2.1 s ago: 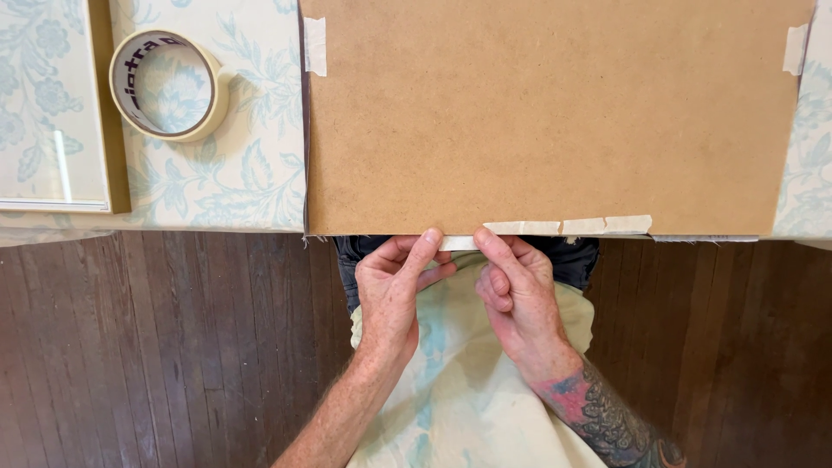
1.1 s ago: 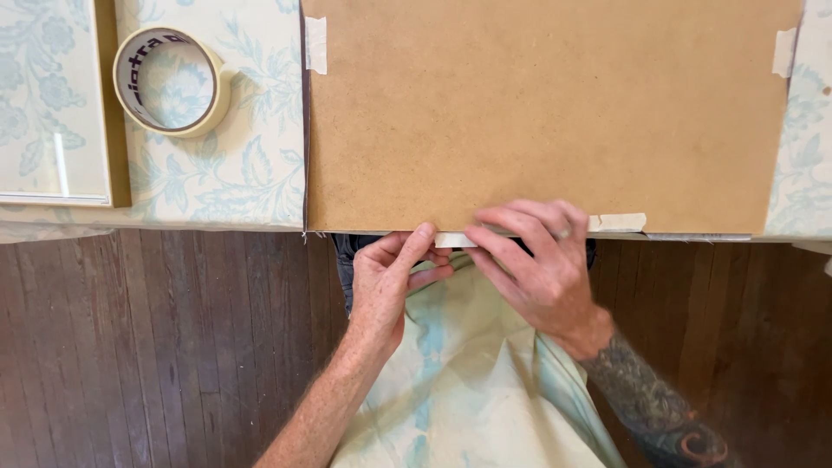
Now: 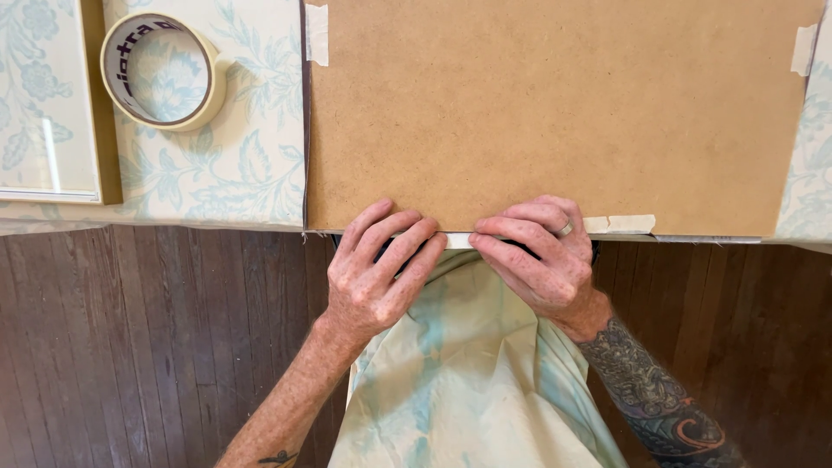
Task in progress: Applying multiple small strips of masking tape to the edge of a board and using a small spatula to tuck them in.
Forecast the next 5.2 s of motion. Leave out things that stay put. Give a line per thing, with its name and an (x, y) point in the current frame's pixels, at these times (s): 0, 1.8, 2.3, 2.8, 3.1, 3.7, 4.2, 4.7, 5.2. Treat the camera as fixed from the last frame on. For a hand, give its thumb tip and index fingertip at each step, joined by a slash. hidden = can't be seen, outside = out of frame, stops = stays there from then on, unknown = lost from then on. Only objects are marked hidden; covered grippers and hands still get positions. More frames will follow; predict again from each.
brown backing board with gray fabric: (553, 110) outside outside (560, 29) (566, 49) (563, 81) (555, 97) (558, 101) (556, 131)
small strip of masking tape: (458, 241) hidden hidden (460, 209) (463, 243) (465, 242) (462, 244) (462, 241) (463, 237)
left hand: (436, 244)/(444, 240) outside outside (429, 12)/outside (456, 263)/(448, 227) (440, 248)/(448, 237) (440, 246)/(448, 240) (440, 244)/(445, 240) (443, 233)/(435, 242)

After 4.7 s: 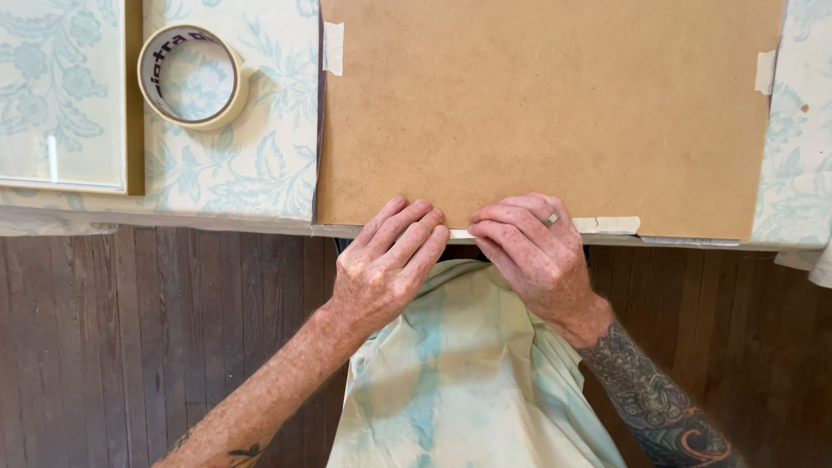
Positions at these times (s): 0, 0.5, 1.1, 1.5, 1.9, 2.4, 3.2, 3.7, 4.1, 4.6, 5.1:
brown backing board with gray fabric: (546, 104) (544, 132) (532, 165) (531, 164) (531, 161) (535, 157) (529, 159) stops
left hand: (438, 235)/(442, 234) (441, 227)/(433, 236) (440, 225)/(426, 223) (442, 230)/(423, 229) (440, 225)/(419, 228) (441, 225)/(420, 228) (437, 231)/(421, 229) (440, 232)/(422, 230) (417, 228)/(418, 232) (445, 228)/(419, 229) (445, 224)/(417, 223)
right hand: (471, 227)/(474, 227) (476, 230)/(479, 227) (469, 232)/(476, 231) (469, 234)/(477, 231) (458, 232)/(477, 228) (460, 244)/(475, 225) (469, 234)/(471, 227) (456, 228)/(469, 225) (469, 230)/(471, 223) (461, 235)/(479, 234) (462, 230)/(479, 225)

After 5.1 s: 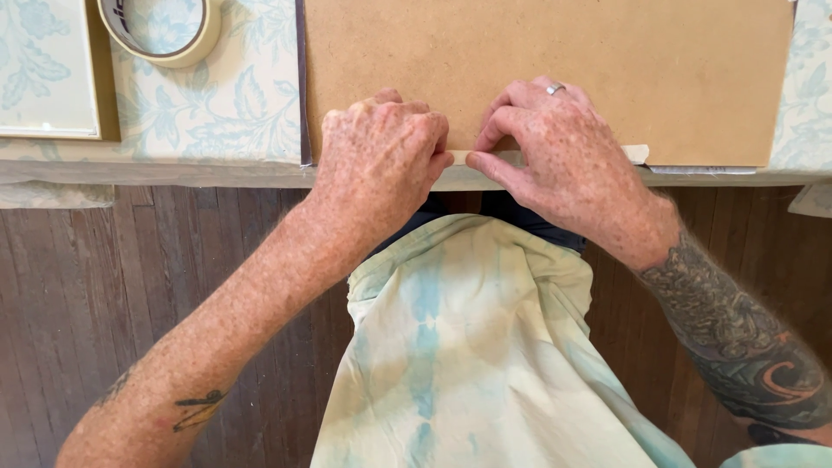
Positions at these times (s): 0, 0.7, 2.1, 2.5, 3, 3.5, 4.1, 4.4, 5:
brown backing board with gray fabric: (543, 72) (547, 59) (544, 90) (544, 84) (547, 70) (544, 76) (545, 65) (550, 51) outside
small strip of masking tape: (459, 157) (459, 150) (457, 162) (460, 160) (461, 154) (451, 156) (455, 154) (473, 141) (473, 141)
left hand: (453, 160)/(423, 160) (452, 148)/(432, 134) (435, 163)/(392, 165) (430, 152)/(401, 145) (431, 143)/(415, 131) (432, 147)/(415, 130) (429, 144)/(411, 136) (434, 160)/(445, 137) (462, 177)/(469, 124)
right hand: (472, 161)/(490, 155) (466, 156)/(490, 157) (504, 145)/(509, 142) (491, 153)/(499, 138) (465, 173)/(475, 169) (446, 170)/(459, 172) (467, 167)/(474, 168) (487, 182)/(486, 144) (657, 189)/(663, 170)

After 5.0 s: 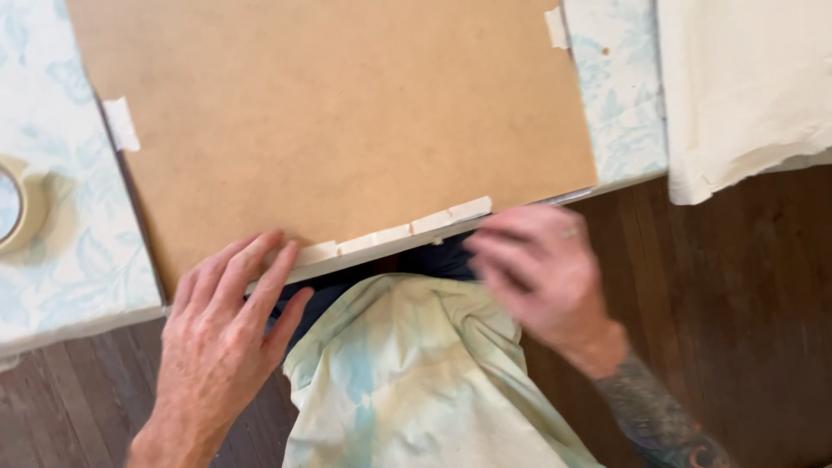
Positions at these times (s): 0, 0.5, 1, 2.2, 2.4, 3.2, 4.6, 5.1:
brown backing board with gray fabric: (338, 110) (351, 72) (370, 76) (390, 58) (390, 59) (405, 55) (367, 98) (362, 100)
left hand: (308, 287)/(294, 244) (338, 296)/(313, 209) (564, 191)/(612, 145) (542, 195)/(583, 161) (547, 198)/(580, 164) (558, 201)/(571, 166) (523, 189)/(527, 202) (455, 220)/(461, 204)
right hand: (483, 251)/(479, 237) (591, 207)/(597, 194) (577, 193)/(571, 204) (569, 199)/(558, 211) (571, 198)/(560, 210) (576, 195)/(572, 210) (574, 197)/(568, 182) unknown

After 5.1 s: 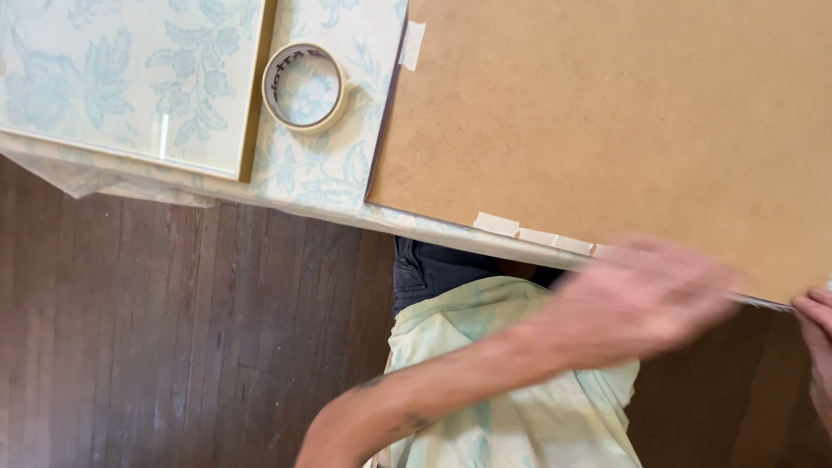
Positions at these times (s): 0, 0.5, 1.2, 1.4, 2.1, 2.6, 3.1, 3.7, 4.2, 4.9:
brown backing board with gray fabric: (623, 126) (626, 128) (620, 127) (620, 127) (619, 128) (617, 128) (618, 129) (620, 129) (633, 107) (615, 95)
left hand: (693, 286)/(715, 275) (379, 204)/(383, 179) (374, 203)/(357, 186) (364, 202)/(360, 189) (344, 192)/(346, 195) (353, 189)/(349, 197) (348, 189)/(345, 199) (372, 198)/(368, 200) (379, 206)/(378, 198) (681, 259)/(707, 245)

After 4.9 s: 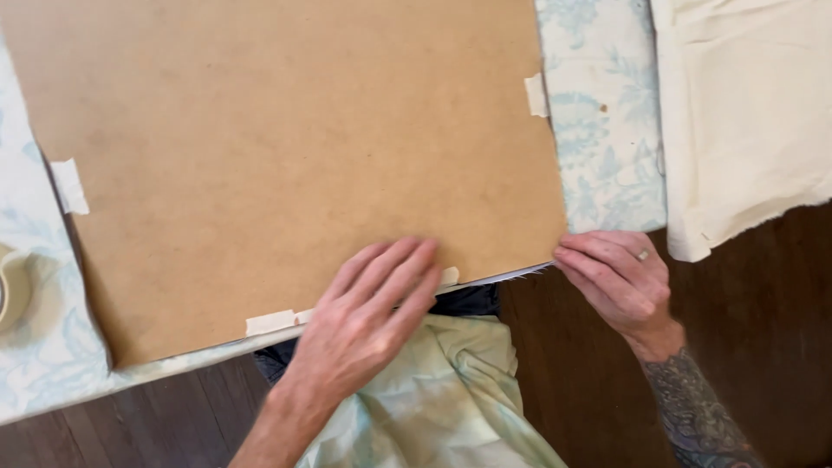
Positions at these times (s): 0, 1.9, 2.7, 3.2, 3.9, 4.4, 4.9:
brown backing board with gray fabric: (312, 149) (250, 36) (253, 3) (240, 7) outside outside (276, 109)
left hand: (419, 292)/(434, 269) (149, 137)/(164, 82) (165, 77)/outside (160, 85)/(116, 21) (71, 15)/outside (106, 47)/outside (92, 62)/outside
right hand: (553, 252)/(557, 250) outside outside outside outside outside (251, 0)/outside

